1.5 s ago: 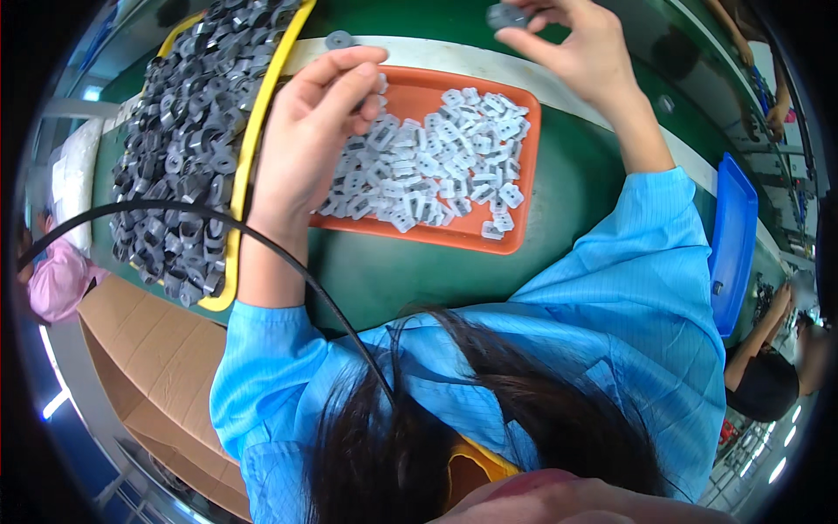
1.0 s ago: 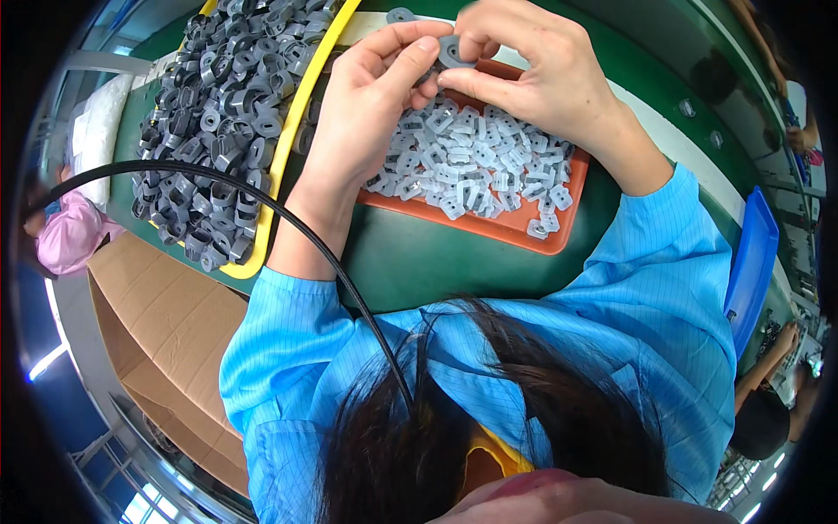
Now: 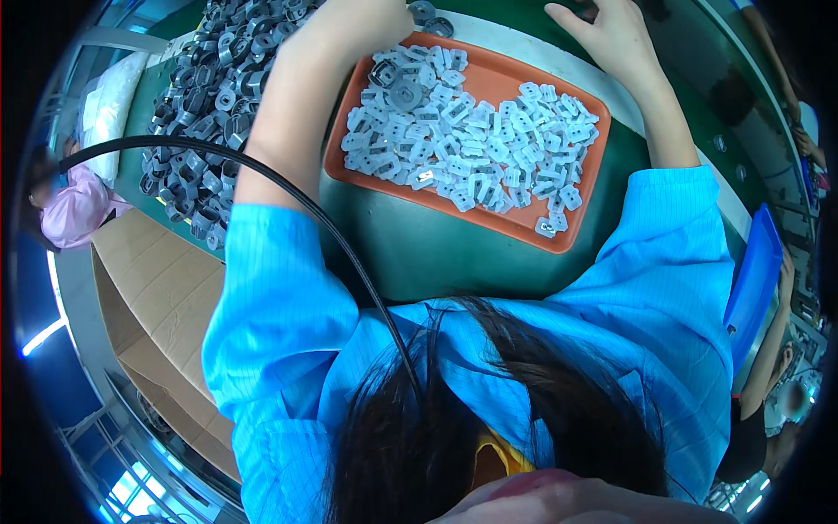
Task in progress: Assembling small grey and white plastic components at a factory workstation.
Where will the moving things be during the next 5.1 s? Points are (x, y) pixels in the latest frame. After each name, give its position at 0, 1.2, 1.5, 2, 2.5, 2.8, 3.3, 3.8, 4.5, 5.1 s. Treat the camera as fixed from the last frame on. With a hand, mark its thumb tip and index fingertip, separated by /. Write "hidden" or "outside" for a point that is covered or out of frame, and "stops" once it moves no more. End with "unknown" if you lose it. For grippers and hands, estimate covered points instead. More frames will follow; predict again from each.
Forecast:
grey round plastic housing: (440, 28) (446, 12) (447, 8) (475, 28) (480, 50) (458, 31) (512, 29) (564, 33) hidden hidden
grey round plastic housing: (422, 13) (422, 21) (422, 23) (446, 48) (437, 33) (434, 31) (399, 43) (423, 40) (456, 38) (476, 46)
small white plastic insert: hidden hidden (477, 13) (477, 28) (481, 50) hidden hidden hidden hidden hidden
left hand: (407, 4)/outside (418, 25)/(412, 16) (444, 34)/(439, 13) (462, 55)/(458, 37) (456, 40)/(453, 24) (424, 7)/(433, 11) (404, 9)/outside (451, 48)/(433, 5) (460, 61)/(449, 23) (477, 73)/(477, 24)
right hand: (555, 13)/(565, 3) (476, 94)/(468, 80) (484, 32)/(490, 35) (481, 28)/(479, 13) (478, 61)/(477, 49) (472, 33)/(472, 21) (548, 11)/(558, 4) (465, 101)/(476, 91) (479, 29)/(476, 32) (478, 37)/(473, 33)

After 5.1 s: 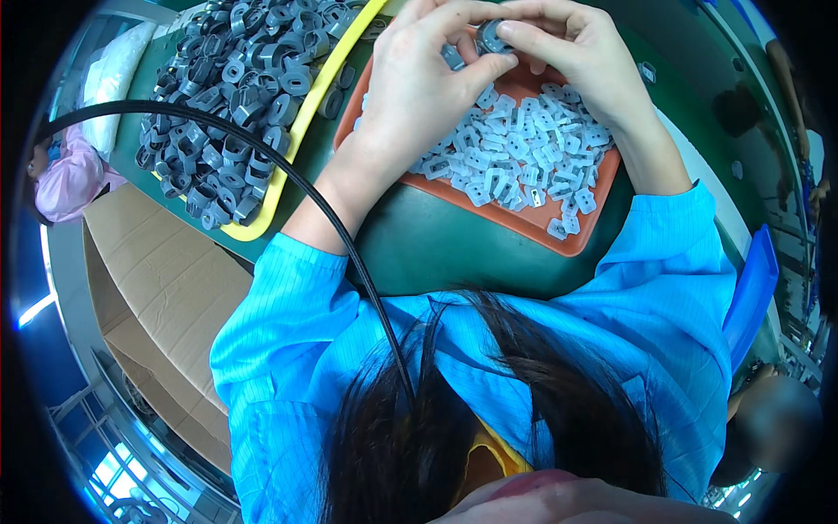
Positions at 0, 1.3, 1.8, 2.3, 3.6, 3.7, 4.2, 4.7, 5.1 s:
grey round plastic housing: (428, 79) (428, 79) (428, 79) (487, 43) (505, 61) (511, 64) (486, 37) (518, 65) (509, 50)
grey round plastic housing: (494, 38) hidden (601, 28) hidden hidden hidden hidden hidden hidden
small white plastic insert: (495, 35) hidden (601, 28) hidden hidden hidden hidden hidden hidden
small white plastic insert: hidden hidden hidden (492, 35) (507, 59) (512, 62) (490, 36) (519, 64) (512, 49)
left hand: (494, 66)/(500, 15) (435, 20)/outside (455, 27)/outside (501, 67)/(493, 25) (508, 86)/(508, 43) (515, 91)/(521, 47) (495, 57)/(495, 19) (515, 85)/(541, 22) (491, 73)/(537, 12)
right hand: (498, 29)/(492, 25) (560, 15)/(565, 6) (479, 89)/(485, 73) (498, 37)/(502, 36) (502, 55)/(498, 50) (515, 58)/(508, 53) (495, 43)/(505, 37) (518, 62)/(489, 42) (508, 71)/(495, 42)

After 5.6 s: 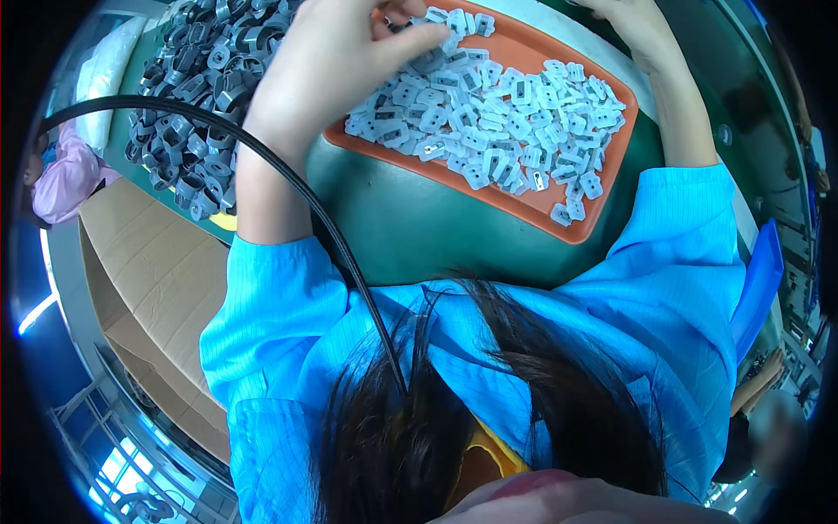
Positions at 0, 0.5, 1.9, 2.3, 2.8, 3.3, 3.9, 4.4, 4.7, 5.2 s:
grey round plastic housing: (549, 13) (588, 5) hidden hidden hidden hidden hidden hidden hidden hidden
grey round plastic housing: hidden (440, 9) (491, 16) (491, 22) (505, 31) outside outside hidden hidden hidden
grey round plastic housing: hidden hidden (461, 34) (468, 39) (464, 41) hidden hidden hidden (481, 12) (483, 7)
small white plastic insert: hidden hidden (493, 9) (492, 20) (504, 29) hidden hidden hidden hidden hidden
left hand: (425, 42)/(410, 18) outside (481, 32)/outside (480, 41)/(478, 4) (497, 51)/(496, 10) outside outside (448, 4)/outside (488, 38)/outside (506, 35)/outside
right hand: outside (495, 53)/(501, 47) (495, 7)/(495, 9) (492, 23)/(504, 28) (502, 24)/(495, 26) (506, 2)/outside (559, 3)/outside (515, 14)/outside (512, 5)/outside (495, 8)/(503, 6)

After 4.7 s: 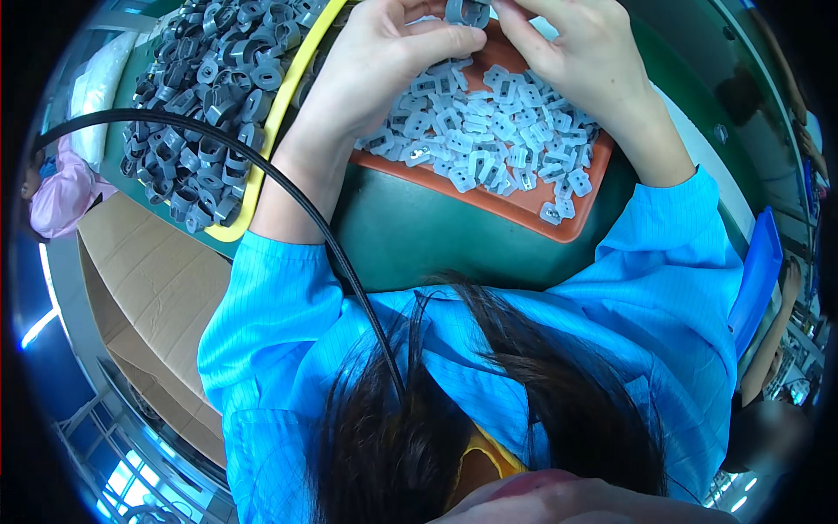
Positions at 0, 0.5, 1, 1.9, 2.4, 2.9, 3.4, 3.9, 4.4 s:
grey round plastic housing: (467, 12) (469, 7) (487, 22) outside (477, 1) outside (593, 7) (620, 23) hidden
small white plastic insert: hidden (474, 2) (486, 20) (481, 7) outside outside (593, 6) (620, 23) hidden
small white plastic insert: hidden hidden hidden hidden hidden (471, 29) (471, 29) (475, 32) (514, 6)
left hand: (477, 38)/outside (495, 34)/outside (496, 47)/outside outside outside outside outside outside outside
right hand: (501, 4)/outside (483, 8)/(491, 5) (486, 10)/(478, 1) outside/(477, 15) outside/(483, 5) outside (522, 10)/(524, 3) (485, 39)/(483, 26) (506, 8)/outside

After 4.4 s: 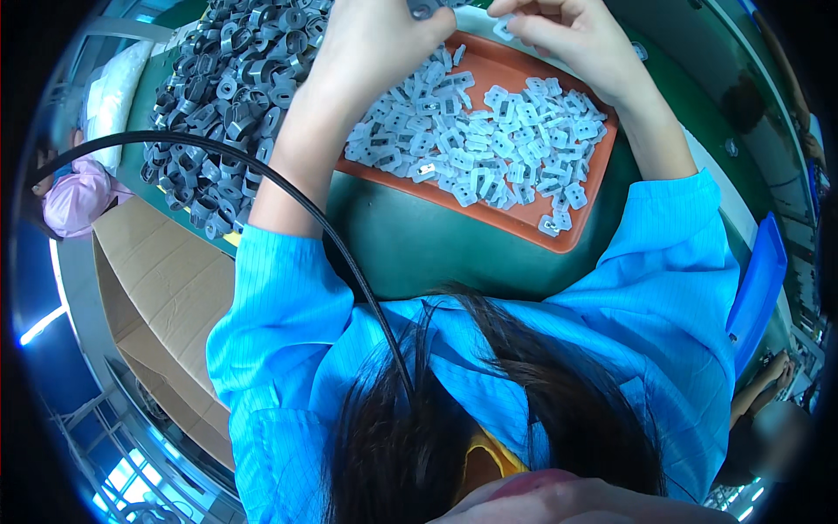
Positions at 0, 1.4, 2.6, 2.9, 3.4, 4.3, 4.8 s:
grey round plastic housing: (426, 7) (481, 35) (498, 37) (466, 19) hidden hidden hidden
grey round plastic housing: hidden (445, 52) (457, 51) hidden hidden (457, 27) (462, 29)
small white plastic insert: (504, 28) (480, 34) (495, 37) hidden hidden hidden hidden
left hand: (431, 17)/outside (470, 62)/(455, 25) (483, 65)/(476, 9) (413, 1)/outside outside (470, 51)/(460, 10) (468, 47)/(461, 10)
right hand: (498, 29)/(487, 20) (482, 33)/(480, 37) (488, 29)/(488, 33) (482, 19)/(482, 1) outside (468, 19)/(463, 11) (466, 34)/(477, 35)

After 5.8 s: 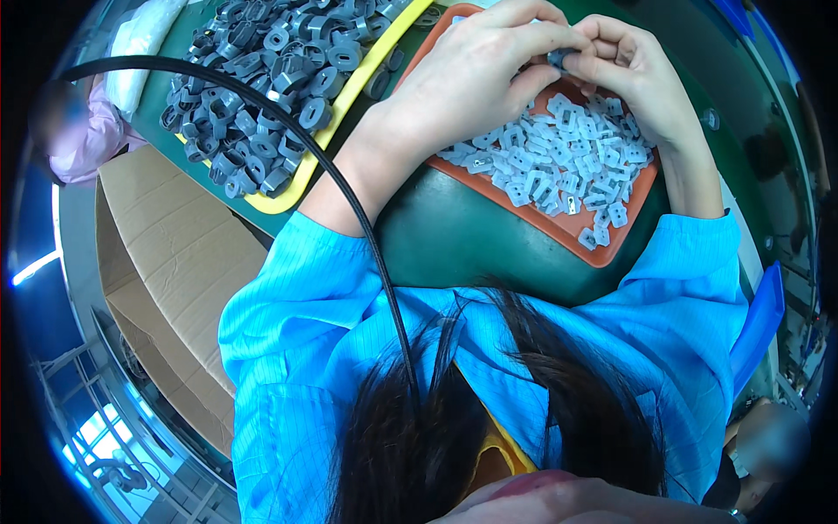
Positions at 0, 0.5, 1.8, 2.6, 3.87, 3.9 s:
grey round plastic housing: (563, 58) (620, 29) hidden hidden hidden hidden
left hand: (554, 78)/(585, 38) outside (500, 11)/outside (498, 18)/(509, 10) (545, 81)/(541, 33) (545, 82)/(540, 29)
right hand: (575, 66)/(571, 61) (630, 28)/(631, 18) (564, 65)/(558, 59) (534, 87)/(546, 81) (559, 64)/(556, 55) (559, 67)/(555, 56)

